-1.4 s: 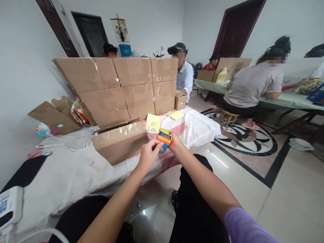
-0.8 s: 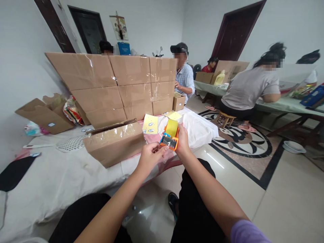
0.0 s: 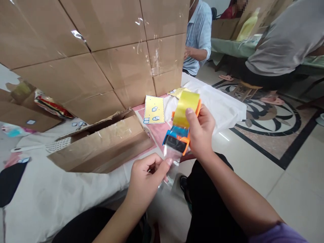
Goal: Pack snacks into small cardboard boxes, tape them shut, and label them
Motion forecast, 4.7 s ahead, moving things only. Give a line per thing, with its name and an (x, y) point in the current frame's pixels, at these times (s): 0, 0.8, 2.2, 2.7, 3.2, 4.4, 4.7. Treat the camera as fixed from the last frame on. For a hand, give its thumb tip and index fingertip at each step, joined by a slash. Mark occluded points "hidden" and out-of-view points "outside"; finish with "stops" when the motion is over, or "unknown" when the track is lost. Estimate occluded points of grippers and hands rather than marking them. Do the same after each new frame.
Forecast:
orange and blue tape dispenser with yellowish tape roll: (182, 124) (177, 128) (178, 131) (169, 138) (179, 128) (177, 136) (178, 125)
strip of clear tape: (168, 172) (164, 177) (162, 178) (160, 168) (160, 176) (158, 180) (155, 160)
left hand: (169, 159)/(163, 177) (167, 160)/(168, 166) (166, 162)/(164, 171) (160, 156)/(158, 165) (165, 160)/(160, 171) (166, 158)/(164, 168) (155, 144)/(155, 149)
right hand: (188, 108)/(186, 109) (181, 111)/(177, 108) (185, 111)/(181, 112) (178, 115)/(174, 122) (186, 113)/(184, 111) (190, 114)/(184, 118) (188, 105)/(179, 109)

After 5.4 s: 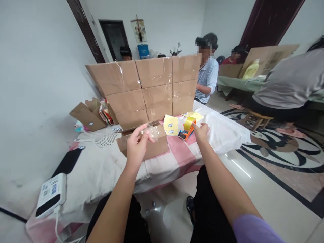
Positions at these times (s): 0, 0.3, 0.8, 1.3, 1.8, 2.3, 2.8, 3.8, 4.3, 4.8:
small cardboard box with glossy taped flaps: (149, 145) (149, 145) (149, 145) (148, 140) (147, 140) stops
strip of clear tape: (151, 134) (150, 134) (154, 109) (147, 109) (156, 108) (155, 125) (154, 125) (155, 130) (154, 129) (152, 127)
left hand: (148, 130)/(146, 124) (144, 135)/(138, 121) (133, 132)/(133, 129) (149, 140)/(147, 126) (154, 141)/(151, 130) (152, 140)/(153, 133) (152, 140)/(153, 133) (153, 140)/(152, 133) (153, 140)/(152, 133) (153, 141)/(153, 136)

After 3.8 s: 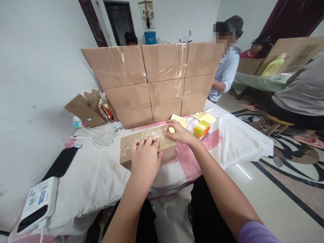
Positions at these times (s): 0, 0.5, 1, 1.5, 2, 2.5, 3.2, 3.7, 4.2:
strip of clear tape: (161, 136) (160, 138) (161, 143) (159, 136) stops
small blue and white label sticker: (178, 136) (178, 136) (178, 136) (178, 136) (178, 136) (178, 136) (173, 139) (167, 143) (160, 139)
left hand: (159, 150)/(158, 140) (158, 150)/(158, 141) (158, 151)/(158, 144) (159, 152)/(162, 140) (161, 154)/(164, 144) (164, 152)/(173, 146) (165, 148)/(171, 141) (166, 142)/(165, 138) (161, 137)/(159, 138)
right hand: (164, 134)/(164, 132) (163, 134)/(166, 138) (163, 131)/(169, 139) (163, 135)/(165, 135) (162, 137)/(166, 133) (179, 121)/(179, 120) (178, 129)/(177, 129) (173, 141)/(171, 141) (173, 138)/(169, 141)

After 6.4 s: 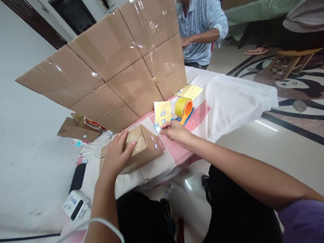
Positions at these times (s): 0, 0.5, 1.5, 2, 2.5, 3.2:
small cardboard box with glossy taped flaps: (134, 148) (131, 153) (129, 154) (129, 156) (126, 157) (124, 160)
small blue and white label sticker: (158, 129) (154, 147) (152, 149) (152, 149) (152, 149) hidden
small blue and white label sticker: (156, 146) (156, 146) (154, 160) (158, 155) (157, 140) (155, 124)
left hand: (133, 142)/(129, 132) (129, 150)/(128, 138) (128, 150)/(128, 139) (129, 152)/(127, 140) (128, 154)/(126, 141) (125, 157)/(124, 146)
right hand: (160, 132)/(160, 129) (156, 148)/(157, 149) (155, 160)/(156, 159) (158, 152)/(161, 152) (162, 120)/(161, 118) (153, 181)/(140, 138)

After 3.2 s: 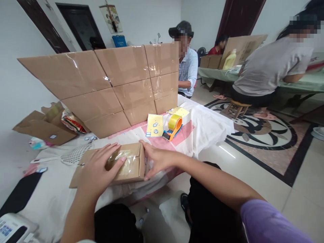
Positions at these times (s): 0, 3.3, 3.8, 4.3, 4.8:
small cardboard box with notched side flaps: (42, 129) hidden (107, 144) (105, 142) (107, 141)
left hand: (123, 157)/(120, 148) (131, 173)/(132, 174) (131, 184)/(130, 188) (131, 186)/(131, 191) (124, 183)/(125, 188)

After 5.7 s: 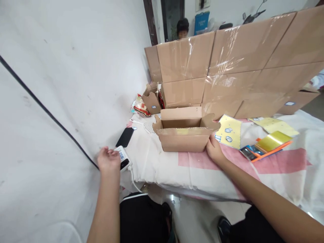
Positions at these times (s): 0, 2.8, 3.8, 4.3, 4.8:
small cardboard box with notched side flaps: (185, 132) (178, 135) (181, 135) (182, 141) (190, 147)
pink, white and blue snack packet: (134, 107) (185, 118) (184, 134) hidden hidden
left hand: (110, 146)/(106, 147) (165, 94)/(163, 95) (152, 127)/(155, 125) (161, 132)/(162, 127) (167, 134)/(169, 127)
right hand: (206, 136)/(202, 132) (204, 139)/(201, 140) (215, 130)/(201, 125) (212, 140)/(201, 132) (224, 144)/(209, 141)

